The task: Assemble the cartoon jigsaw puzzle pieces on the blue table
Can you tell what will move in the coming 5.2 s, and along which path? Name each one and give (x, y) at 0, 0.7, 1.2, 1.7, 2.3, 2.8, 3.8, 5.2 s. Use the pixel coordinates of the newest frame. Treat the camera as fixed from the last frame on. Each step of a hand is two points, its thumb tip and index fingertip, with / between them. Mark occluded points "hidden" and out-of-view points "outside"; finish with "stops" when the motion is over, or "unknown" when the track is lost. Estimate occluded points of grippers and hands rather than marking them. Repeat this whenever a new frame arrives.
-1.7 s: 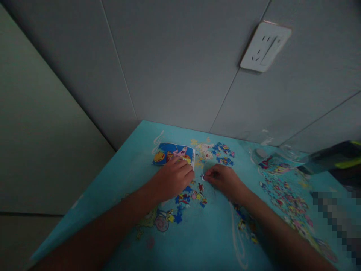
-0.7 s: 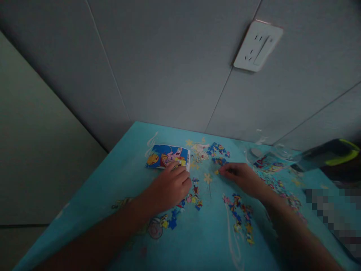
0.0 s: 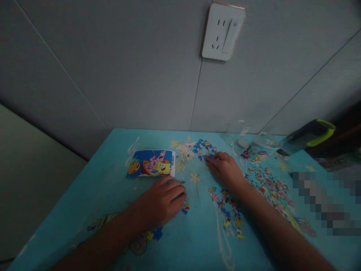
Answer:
right hand: (210, 165)/(206, 160) (216, 176)/(209, 172) (249, 191)/(235, 178) (265, 189)/(257, 176) (280, 200)/(276, 185) (268, 204)/(269, 184) (265, 186)/(263, 175) (219, 158)/(217, 153)

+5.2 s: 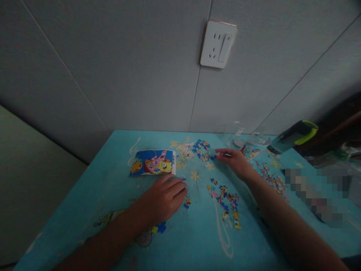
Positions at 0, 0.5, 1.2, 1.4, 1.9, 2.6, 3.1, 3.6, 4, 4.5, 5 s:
blue puzzle piece: (216, 154) (186, 183) (193, 178) (193, 178) (193, 178) (193, 178) hidden hidden hidden hidden hidden
pink puzzle piece: hidden (188, 179) (217, 175) (220, 176) hidden hidden hidden hidden hidden hidden hidden
blue puzzle piece: hidden hidden hidden hidden hidden (201, 172) (192, 182) stops
blue puzzle piece: hidden hidden hidden hidden hidden hidden hidden (200, 168) (191, 176) stops
left hand: (183, 197)/(188, 194) (182, 194)/(187, 191) (190, 205)/(193, 189) (190, 207)/(195, 190) (186, 204)/(190, 192) (188, 206)/(190, 192) (189, 209)/(193, 193) (190, 211)/(193, 194) (189, 209)/(192, 193) (188, 205)/(190, 192) (188, 206)/(190, 193)
right hand: (217, 156)/(215, 152) (192, 182)/(188, 180) (218, 174)/(216, 173) (222, 177)/(220, 175) (223, 164)/(219, 162) (210, 178)/(200, 173) (209, 166)/(202, 159) (203, 168)/(199, 165) (214, 165)/(205, 159) (219, 167)/(210, 161) (218, 167)/(212, 170)

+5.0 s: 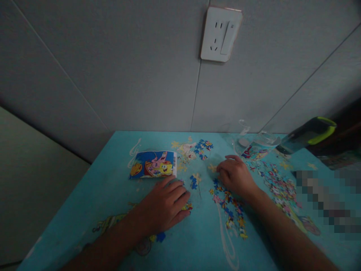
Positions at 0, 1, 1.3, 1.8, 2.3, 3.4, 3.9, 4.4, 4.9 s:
left hand: (189, 212)/(191, 198) (190, 212)/(190, 198) (190, 211)/(191, 199) (194, 205)/(198, 187) (193, 208)/(195, 188) (192, 209)/(194, 188) (192, 208)/(195, 188) (191, 206)/(194, 186) (189, 205)/(194, 185)
right hand: (222, 170)/(215, 172) (214, 172)/(204, 164) (210, 183)/(193, 173) (215, 171)/(203, 162) (213, 166)/(200, 155) (209, 173)/(193, 168) (210, 169)/(195, 160) (206, 159)/(193, 151) (224, 181)/(209, 181)

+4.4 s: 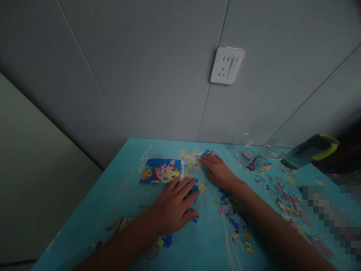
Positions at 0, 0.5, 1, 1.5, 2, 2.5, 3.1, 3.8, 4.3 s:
right hand: (211, 168)/(199, 160) (229, 191)/(214, 190) (224, 166)/(210, 161) (215, 165)/(207, 167) (212, 181)/(207, 189) (214, 165)/(205, 162) (221, 171)/(213, 171) (217, 176)/(202, 172) (203, 185)/(189, 182)

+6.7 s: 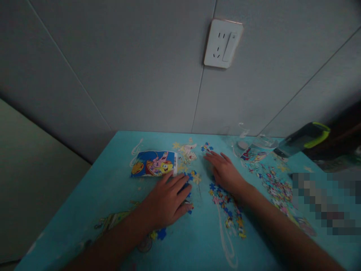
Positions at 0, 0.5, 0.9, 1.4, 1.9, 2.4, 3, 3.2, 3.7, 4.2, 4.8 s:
bunch of multicolored puzzle pieces: (228, 205) (228, 205) (228, 205) (228, 205) (228, 205) (228, 205) (228, 205) (228, 205) (232, 211) (229, 200) (233, 190)
blue puzzle piece: hidden (206, 144) (206, 144) (206, 144) (206, 144) (206, 144) (204, 145) (194, 166) (195, 175) stops
left hand: (191, 207)/(193, 190) (191, 207)/(193, 190) (191, 207)/(192, 190) (192, 207)/(193, 190) (191, 208)/(193, 190) (191, 207)/(193, 190) (190, 206)/(193, 188) (190, 207)/(194, 190) (188, 202)/(194, 190) (170, 179)/(177, 173) (174, 183)/(180, 177)
right hand: (216, 170)/(203, 159) (225, 173)/(210, 168) (221, 163)/(208, 151) (206, 179)/(187, 171) (215, 163)/(200, 151) (230, 182)/(214, 176) (214, 158)/(202, 145) (212, 173)/(193, 163) (227, 212)/(217, 191) (218, 201)/(210, 183) (219, 194)/(220, 170)

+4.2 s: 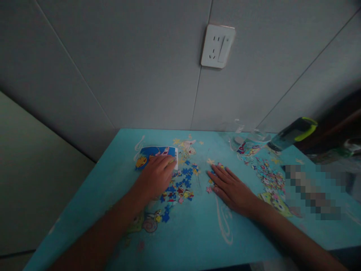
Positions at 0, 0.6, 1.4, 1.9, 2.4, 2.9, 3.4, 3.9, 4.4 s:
bunch of multicolored puzzle pieces: (225, 185) (228, 178) hidden hidden (207, 150) stops
left hand: (171, 170)/(178, 165) (175, 174)/(181, 169) (177, 176)/(182, 171) (178, 176)/(183, 171) (178, 177)/(183, 172) (178, 178)/(184, 173) (179, 178)/(184, 174) (178, 179)/(184, 175) (165, 163)/(169, 157)
right hand: (216, 190)/(208, 174) (217, 184)/(217, 162) (215, 174)/(218, 155) (205, 159)/(206, 146) (199, 148)/(196, 138) (230, 163)/(225, 151) (225, 164)/(220, 153) (219, 153)/(213, 143) (242, 192)/(234, 172)

